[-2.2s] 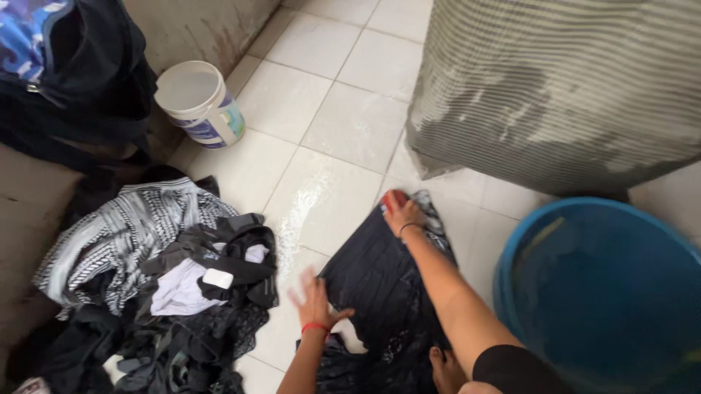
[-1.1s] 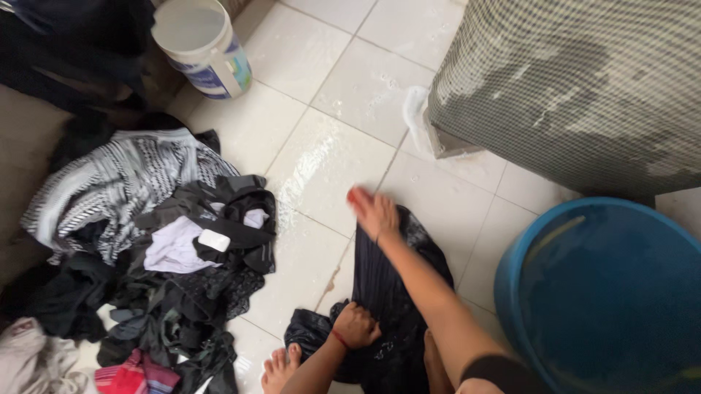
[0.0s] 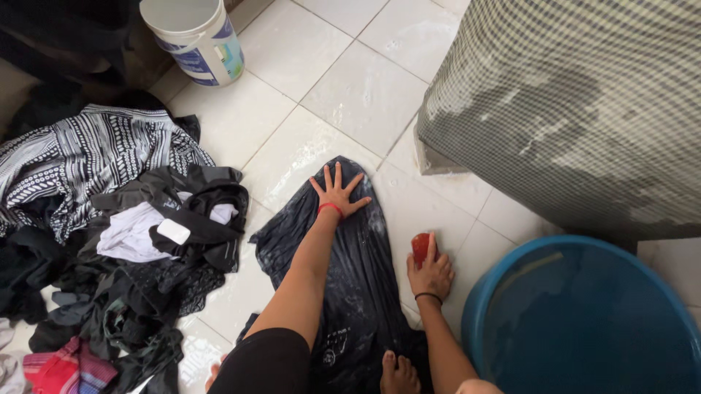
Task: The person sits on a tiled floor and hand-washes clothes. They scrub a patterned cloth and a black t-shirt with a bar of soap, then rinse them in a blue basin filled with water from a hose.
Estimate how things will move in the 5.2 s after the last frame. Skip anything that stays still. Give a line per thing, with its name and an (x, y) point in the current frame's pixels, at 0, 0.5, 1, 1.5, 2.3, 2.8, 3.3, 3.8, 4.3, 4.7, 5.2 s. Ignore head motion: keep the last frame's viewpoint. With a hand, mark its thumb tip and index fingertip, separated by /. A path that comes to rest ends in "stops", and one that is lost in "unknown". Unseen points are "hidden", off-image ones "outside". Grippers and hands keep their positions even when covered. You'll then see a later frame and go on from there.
black t-shirt: (345, 285) (328, 299) (329, 307) (329, 299) (331, 292) (319, 328) (317, 333) (309, 335) (320, 387) (342, 389) (345, 308)
red scrub brush: (423, 247) (404, 259) (371, 211) (377, 202) (401, 217) (343, 306) (290, 255) (278, 210) (303, 203) stops
left hand: (369, 198)/(360, 173) (375, 331)/(375, 317) (362, 350)/(354, 344) (364, 347)/(355, 344) (370, 313)/(376, 294) (362, 352)/(364, 336) (357, 372)/(348, 367) (359, 371)/(348, 368) (315, 310)/(313, 309) (320, 356)/(320, 334) (341, 250)/(333, 255)
right hand: (408, 256)/(433, 233) (389, 272)/(409, 247) (363, 231)/(381, 213) (368, 217)/(389, 205) (390, 218)/(410, 200) (342, 322)/(345, 289) (284, 268)/(284, 241) (274, 223)/(275, 194) (313, 293)/(309, 280) (320, 354)/(329, 338) (349, 247)/(354, 246)

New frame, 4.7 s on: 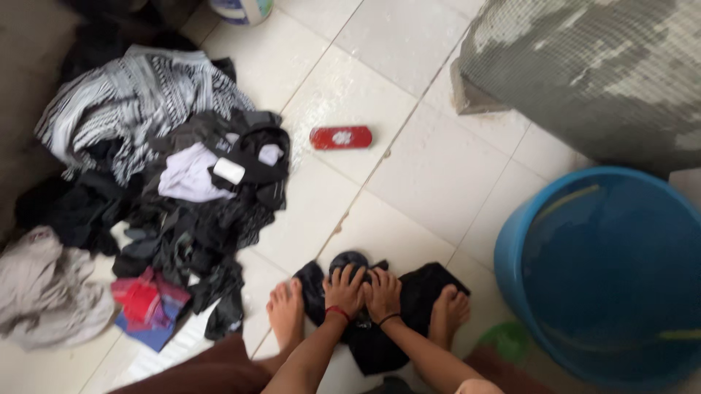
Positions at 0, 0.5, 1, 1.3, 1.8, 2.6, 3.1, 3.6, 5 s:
black t-shirt: (386, 312) (386, 241) (389, 247) (386, 252) (388, 274) (386, 274) (384, 269) (391, 309) (414, 215)
left hand: (363, 285)/(362, 266) (382, 187)/(373, 193) (332, 213)/(316, 194) (387, 209)/(378, 199) (378, 232)/(373, 226) (387, 258)/(381, 245) (390, 250)/(375, 234) (382, 305)/(385, 277) (423, 227)/(420, 222)
right hand: (364, 283)/(370, 270) (389, 184)/(392, 184) (448, 214)/(465, 210) (395, 202)/(394, 201) (379, 226)/(383, 219) (377, 273)/(397, 243) (375, 271)/(397, 238) (399, 317)/(412, 297) (447, 222)/(444, 213)

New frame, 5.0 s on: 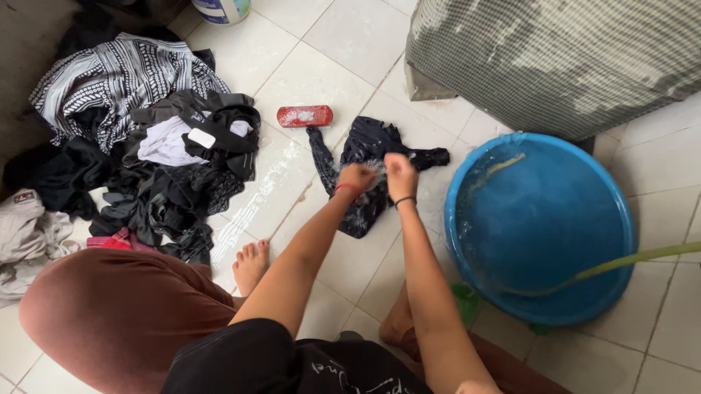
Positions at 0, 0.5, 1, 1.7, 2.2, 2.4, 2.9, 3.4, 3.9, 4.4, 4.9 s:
black t-shirt: (367, 170) (370, 160) (436, 74) (375, 153) (382, 159) (361, 152) (389, 156) (389, 180) (385, 186) (386, 178) (367, 180)
left hand: (373, 176)/(371, 174) (346, 178)/(343, 180) (393, 28)/(389, 23) (313, 177)/(307, 159) (360, 198)/(363, 176) (337, 188)/(344, 164) (384, 188)/(390, 168) (395, 227)/(392, 208) (371, 207)/(373, 179) (384, 204)/(380, 180) (369, 200)/(361, 198)
right hand: (389, 163)/(386, 156) (395, 202)/(395, 192) (491, 85)/(508, 67) (527, 179)/(525, 179) (478, 154)/(477, 151) (517, 184)/(515, 183) (485, 143)/(484, 136) (492, 166)/(485, 160) (521, 188)/(514, 184) (385, 189)/(401, 176) (368, 190)/(378, 196)

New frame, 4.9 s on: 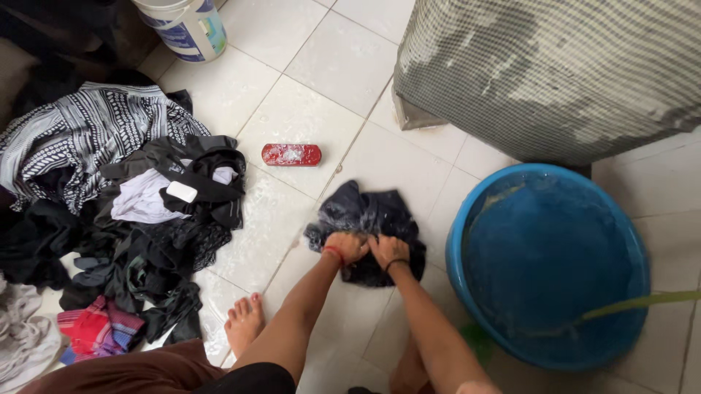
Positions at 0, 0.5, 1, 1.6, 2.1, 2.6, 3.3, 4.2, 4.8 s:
black t-shirt: (367, 228) (363, 249) (363, 268) (377, 232) (368, 238) (378, 250) (365, 247) (354, 239) (358, 262)
left hand: (370, 249)/(361, 246) (355, 265)/(348, 255) (357, 242)/(335, 231) (349, 209)/(317, 185) (375, 287)/(371, 263) (368, 278)/(369, 250) (368, 267)/(363, 245) (304, 232)/(285, 212) (360, 231)/(359, 227)
right hand: (369, 239)/(379, 243) (365, 259)/(376, 255) (365, 249)/(379, 225) (442, 208)/(466, 191) (508, 215)/(501, 209) (551, 230)/(552, 232) (368, 257)/(375, 239) (412, 229)/(424, 216) (361, 221)/(363, 219)

